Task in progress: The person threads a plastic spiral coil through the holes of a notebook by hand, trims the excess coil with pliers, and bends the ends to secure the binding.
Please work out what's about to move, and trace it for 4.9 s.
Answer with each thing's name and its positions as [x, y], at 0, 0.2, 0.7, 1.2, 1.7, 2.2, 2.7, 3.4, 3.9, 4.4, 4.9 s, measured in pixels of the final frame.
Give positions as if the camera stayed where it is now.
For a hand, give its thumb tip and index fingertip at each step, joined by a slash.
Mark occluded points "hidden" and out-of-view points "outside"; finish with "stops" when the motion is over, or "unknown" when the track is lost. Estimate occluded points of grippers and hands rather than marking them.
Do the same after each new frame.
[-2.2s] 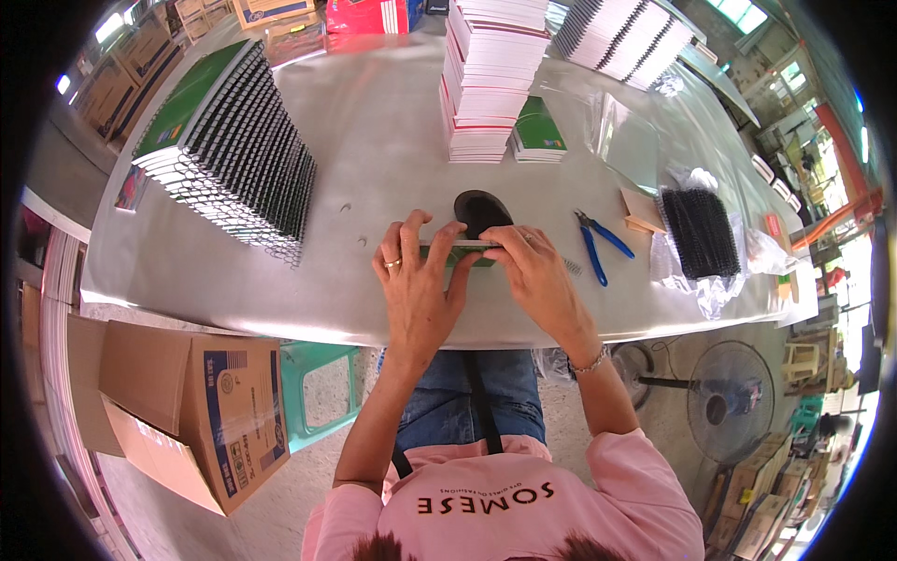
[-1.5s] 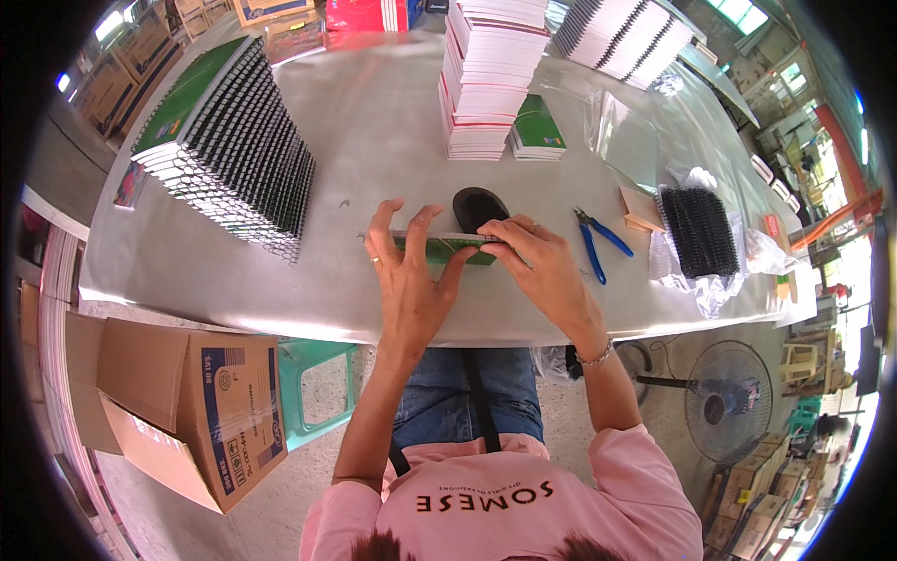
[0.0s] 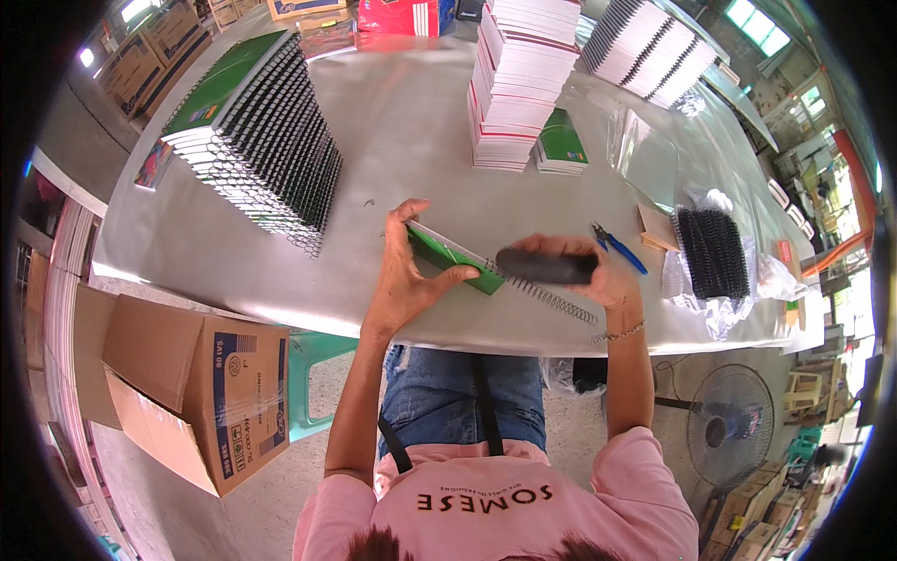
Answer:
green notebook: [454, 258] [452, 260] [467, 267] [457, 267] [451, 268] [487, 265] [492, 264] [498, 266] [502, 259] [211, 16] [205, 64]
black spiral coil: [541, 293] [531, 291] [531, 297] [470, 266] [451, 258] [494, 250] [501, 250] [504, 253] [507, 244] outside [230, 44]
black rounded rubber pad: [547, 266] [514, 254] [551, 256] [522, 294] [502, 282] [511, 232] stops
blue-handled pliers: [614, 245] [614, 245] [614, 245] [614, 245] [614, 245] [614, 245] [580, 277] [464, 305] [491, 325] [597, 241] [603, 253]
left hand: [474, 276]/[424, 203] [470, 276]/[416, 204] [480, 284]/[429, 198] [476, 292]/[443, 212] [474, 299]/[444, 217] [481, 264]/[443, 222] [460, 258]/[458, 243] [452, 271]/[464, 248] [443, 276]/[464, 251] [153, 27]/[163, 11] outside/[288, 13]
right hand: [576, 275]/[535, 260] [527, 280]/[520, 266] [566, 291]/[538, 256] [549, 334]/[520, 297] [516, 315]/[500, 278] [570, 258]/[594, 225] [551, 300]/[586, 252] [457, 330]/[473, 281] [510, 300]/[468, 291] [595, 249]/[602, 228] [598, 237]/[602, 222]

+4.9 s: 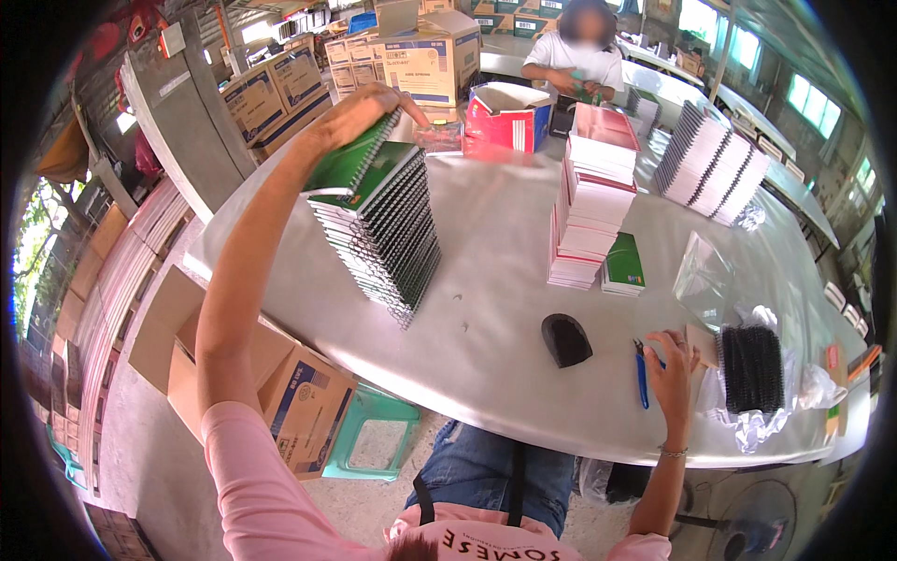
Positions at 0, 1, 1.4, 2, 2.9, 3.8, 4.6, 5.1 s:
green notebook: [353, 154] [376, 169] [387, 176] stops
black spiral coil: [376, 147] [401, 173] [414, 186] stops
green notebook: [624, 261] [625, 259] [656, 264] [549, 333] [523, 367] [536, 370] [540, 364] [540, 361]
black spiral coil: hidden hidden hidden hidden hidden [777, 382] [595, 379] [598, 381]
left hand: [394, 104]/[416, 123] [443, 156]/[482, 146] [602, 332]/[620, 316] [526, 331]/[523, 302] [535, 362]/[513, 330] [545, 376]/[527, 352] [551, 373]/[536, 350] [552, 372]/[537, 351]
right hand: [647, 353]/[653, 339] [629, 269]/[638, 275] [664, 278]/[674, 274] [734, 370]/[749, 362] [756, 374]/[760, 370] [772, 376]/[785, 368] [575, 379]/[577, 362] [575, 375]/[576, 360]

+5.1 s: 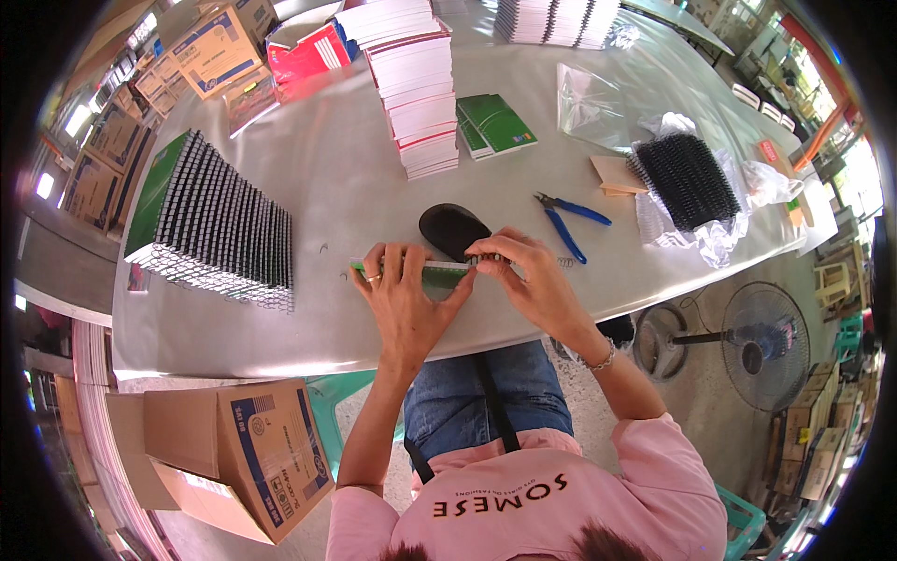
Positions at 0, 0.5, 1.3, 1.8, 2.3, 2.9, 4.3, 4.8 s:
black rounded rubber pad: [454, 230] [454, 230] [454, 230] [454, 230] [454, 230] [493, 265] [461, 257] [467, 263]
green notebook: [428, 275] [427, 270] [420, 269] [419, 272] [420, 278] [412, 280] stops
black spiral coil: [512, 261] [506, 261] [516, 264] [504, 270] [493, 268] [504, 294] [497, 301] [481, 307]
left hand: [458, 273]/[428, 260] [459, 271]/[429, 253] [444, 272]/[425, 256] [442, 272]/[425, 255] [436, 285]/[384, 255] [439, 294]/[376, 258] [441, 302]/[362, 236] [442, 301]/[373, 240]
right hand: [481, 266]/[474, 250] [480, 271]/[473, 253] [460, 266]/[459, 246] [459, 271]/[458, 250] [472, 265]/[461, 238] [527, 284]/[485, 268] [463, 297]/[456, 259] [477, 310]/[466, 283]

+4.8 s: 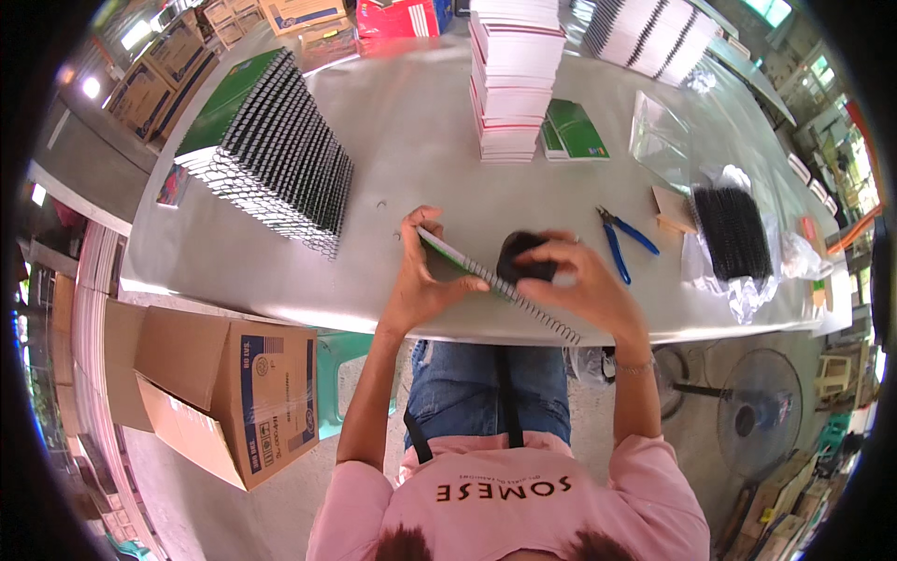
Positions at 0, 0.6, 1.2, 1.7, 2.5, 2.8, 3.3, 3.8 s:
black rounded rubber pad: [527, 258] [514, 245] [507, 247] [507, 238] [476, 246] [489, 240] [488, 231] [502, 224]
green notebook: [462, 265] [468, 271] [473, 266] [477, 274] [475, 276] [477, 278] [480, 287] [487, 287]
black spiral coil: [524, 304] [526, 301] [521, 293] [510, 280] [500, 285] [506, 285] [504, 286] [512, 291]
left hand: [488, 289]/[435, 213] [483, 293]/[440, 216] [479, 280]/[444, 217] [476, 278]/[446, 222] [473, 283]/[447, 220] [467, 275]/[445, 218] [462, 284]/[443, 217] [451, 275]/[456, 250]
right hand: [526, 304]/[519, 276] [505, 279]/[512, 253] [500, 270]/[506, 250] [506, 251]/[514, 253] [474, 251]/[494, 252] [527, 222]/[503, 242] [494, 246]/[479, 241] [503, 229]/[498, 215]

